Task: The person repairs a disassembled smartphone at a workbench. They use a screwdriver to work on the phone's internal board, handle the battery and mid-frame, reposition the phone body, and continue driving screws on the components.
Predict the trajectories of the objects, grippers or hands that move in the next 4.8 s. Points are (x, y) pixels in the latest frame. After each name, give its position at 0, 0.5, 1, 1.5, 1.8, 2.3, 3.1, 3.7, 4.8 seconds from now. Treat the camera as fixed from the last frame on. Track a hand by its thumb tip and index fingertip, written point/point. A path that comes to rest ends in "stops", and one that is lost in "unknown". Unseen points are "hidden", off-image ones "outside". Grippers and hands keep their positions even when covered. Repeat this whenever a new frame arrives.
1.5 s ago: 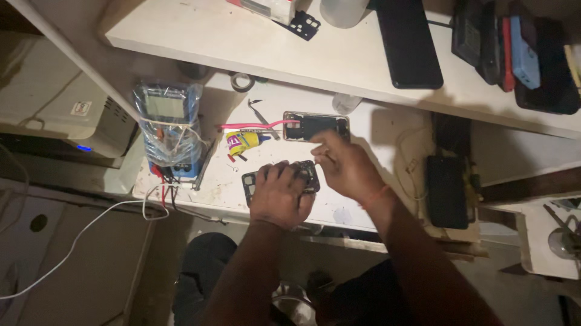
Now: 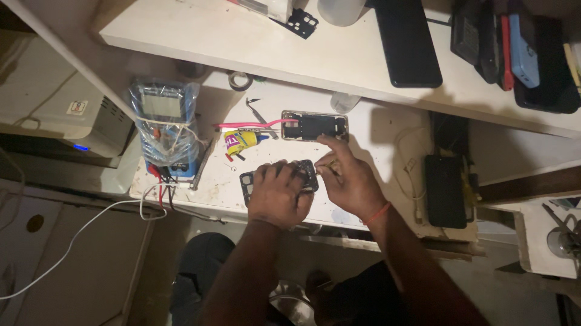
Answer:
right hand: (318, 170)/(319, 138) (314, 165)/(321, 142) (317, 164)/(325, 140) (318, 164)/(327, 142) (316, 164)/(327, 142) (317, 166)/(326, 144) (318, 164)/(327, 142) (308, 169)/(316, 154) (310, 166)/(321, 156)

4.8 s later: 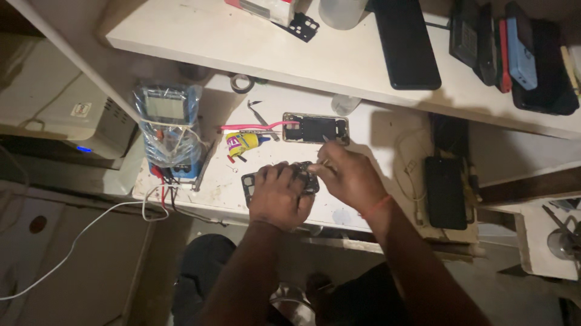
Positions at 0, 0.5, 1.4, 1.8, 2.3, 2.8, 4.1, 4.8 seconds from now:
small yellow-green screwdriver: (324, 164) (321, 164) (343, 172) (338, 172) (332, 172) (330, 171) (329, 172) (323, 170)
right hand: (311, 168)/(322, 158) (311, 171)/(317, 157) (333, 175)/(338, 154) (330, 176)/(334, 154) (321, 179)/(332, 162) (319, 175)/(326, 162) (317, 177)/(327, 162) (316, 175)/(321, 163)

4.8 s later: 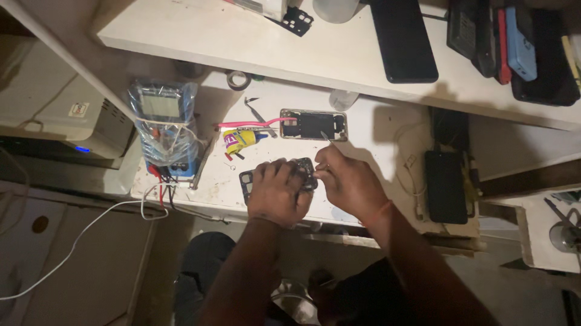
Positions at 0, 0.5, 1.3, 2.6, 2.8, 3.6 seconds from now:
small yellow-green screwdriver: (322, 167) (385, 154) (327, 163) (311, 172) (313, 171) (313, 165)
left hand: (304, 191)/(301, 172) (304, 194)/(297, 178) (303, 188)/(298, 175) (281, 194)/(275, 168) stops
right hand: (315, 171)/(320, 159) (372, 146)/(393, 120) (327, 164)/(324, 161) (311, 177)/(303, 167) (312, 178)/(304, 170) (306, 170)/(308, 164)

